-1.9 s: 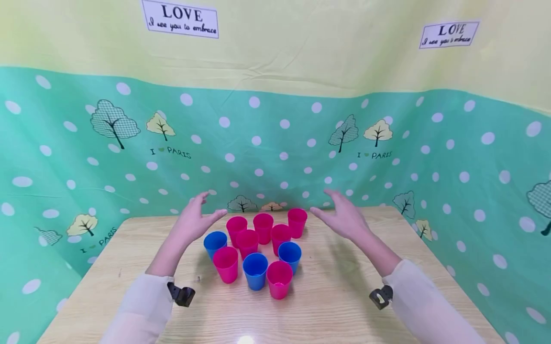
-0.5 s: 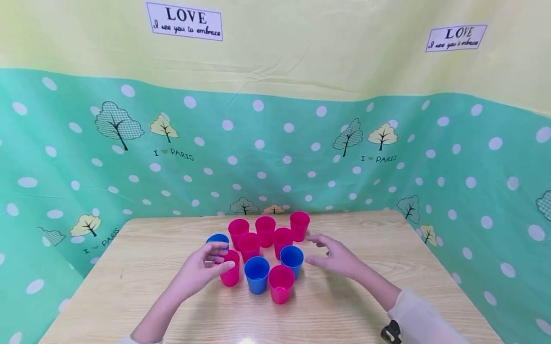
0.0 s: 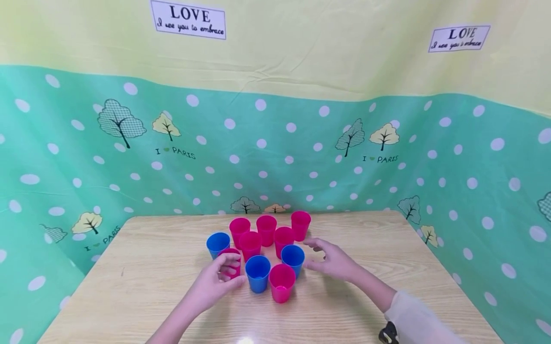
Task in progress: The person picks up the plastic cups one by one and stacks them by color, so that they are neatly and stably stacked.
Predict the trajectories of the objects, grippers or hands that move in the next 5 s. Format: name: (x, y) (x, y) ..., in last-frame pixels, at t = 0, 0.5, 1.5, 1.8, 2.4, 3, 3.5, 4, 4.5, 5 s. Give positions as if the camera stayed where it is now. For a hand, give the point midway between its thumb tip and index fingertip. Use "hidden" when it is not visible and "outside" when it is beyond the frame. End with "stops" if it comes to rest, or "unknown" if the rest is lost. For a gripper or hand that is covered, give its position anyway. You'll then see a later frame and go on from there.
blue plastic cup: (258, 274) (258, 274) (258, 272) (258, 272) (258, 272) (258, 272) (256, 274) (256, 277) (253, 281) (249, 286)
blue plastic cup: (293, 260) (293, 260) (292, 260) (293, 260) (293, 260) (293, 259) (298, 260) (305, 265) (312, 269) (317, 273)
left hand: (240, 269) (249, 275) (253, 272) (254, 272) (252, 272) (254, 271) (252, 273) (252, 276) (251, 280) (247, 285)
right hand: (301, 254) (298, 257) (291, 261) (291, 262) (289, 263) (289, 263) (293, 264) (300, 267) (309, 269) (314, 276)

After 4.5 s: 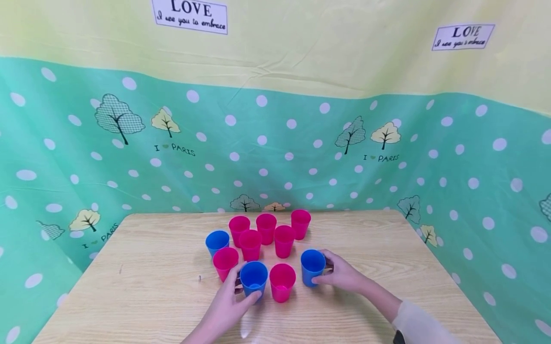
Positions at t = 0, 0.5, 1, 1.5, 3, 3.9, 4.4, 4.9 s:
blue plastic cup: (253, 280) (249, 285) (257, 288) (264, 287) (288, 267) (297, 257) (299, 256) (303, 250)
blue plastic cup: (313, 268) (318, 272) (320, 274) stops
left hand: (251, 279) (247, 284) (254, 289) (263, 287) (285, 263) (296, 254) (298, 251) (300, 246)
right hand: (309, 268) (314, 275) (318, 278) stops

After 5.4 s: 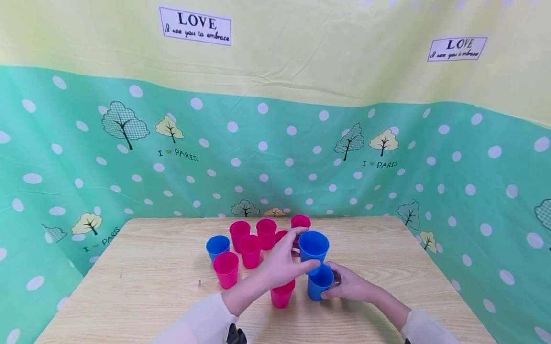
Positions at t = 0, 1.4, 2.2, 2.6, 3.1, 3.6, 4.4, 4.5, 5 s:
blue plastic cup: (313, 251) (322, 260) (321, 272) stops
left hand: (310, 247) (319, 255) (319, 274) (320, 277) (316, 272) (282, 251) (216, 233) (212, 233) (200, 241)

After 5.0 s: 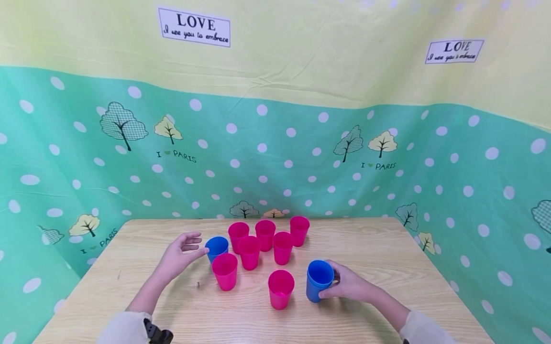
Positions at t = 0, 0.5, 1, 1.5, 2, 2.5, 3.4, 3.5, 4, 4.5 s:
blue plastic cup: (217, 248) (217, 248) (217, 249) (214, 250) (197, 262) (194, 265) (215, 266) (218, 267) (224, 265) (232, 264)
left hand: (199, 242) (203, 248) (209, 252) (207, 252) (190, 261) (187, 266) (209, 268) (211, 268) (218, 265) (226, 265)

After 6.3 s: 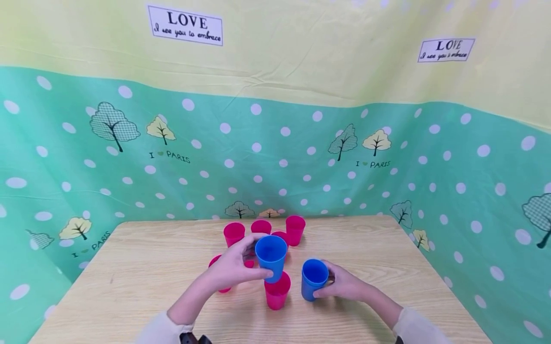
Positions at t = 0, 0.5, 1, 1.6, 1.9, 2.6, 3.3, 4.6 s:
blue plastic cup: (271, 258) (285, 255) (296, 251) (310, 251) (314, 252) (316, 258) (315, 263) (315, 268)
left hand: (267, 257) (282, 253) (293, 249) (307, 249) (311, 251) (312, 257) (312, 264) (310, 272)

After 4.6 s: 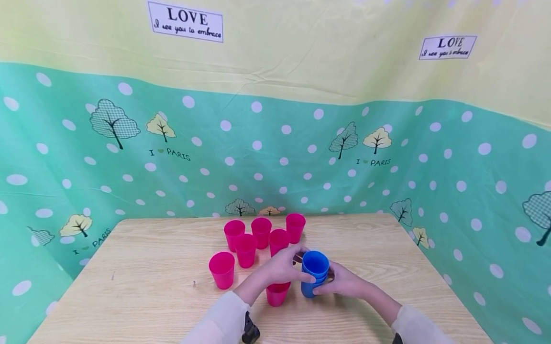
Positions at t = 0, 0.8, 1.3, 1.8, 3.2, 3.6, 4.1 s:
left hand: (311, 269) (309, 270) (305, 268) (291, 265) (270, 278) (266, 280) (259, 282)

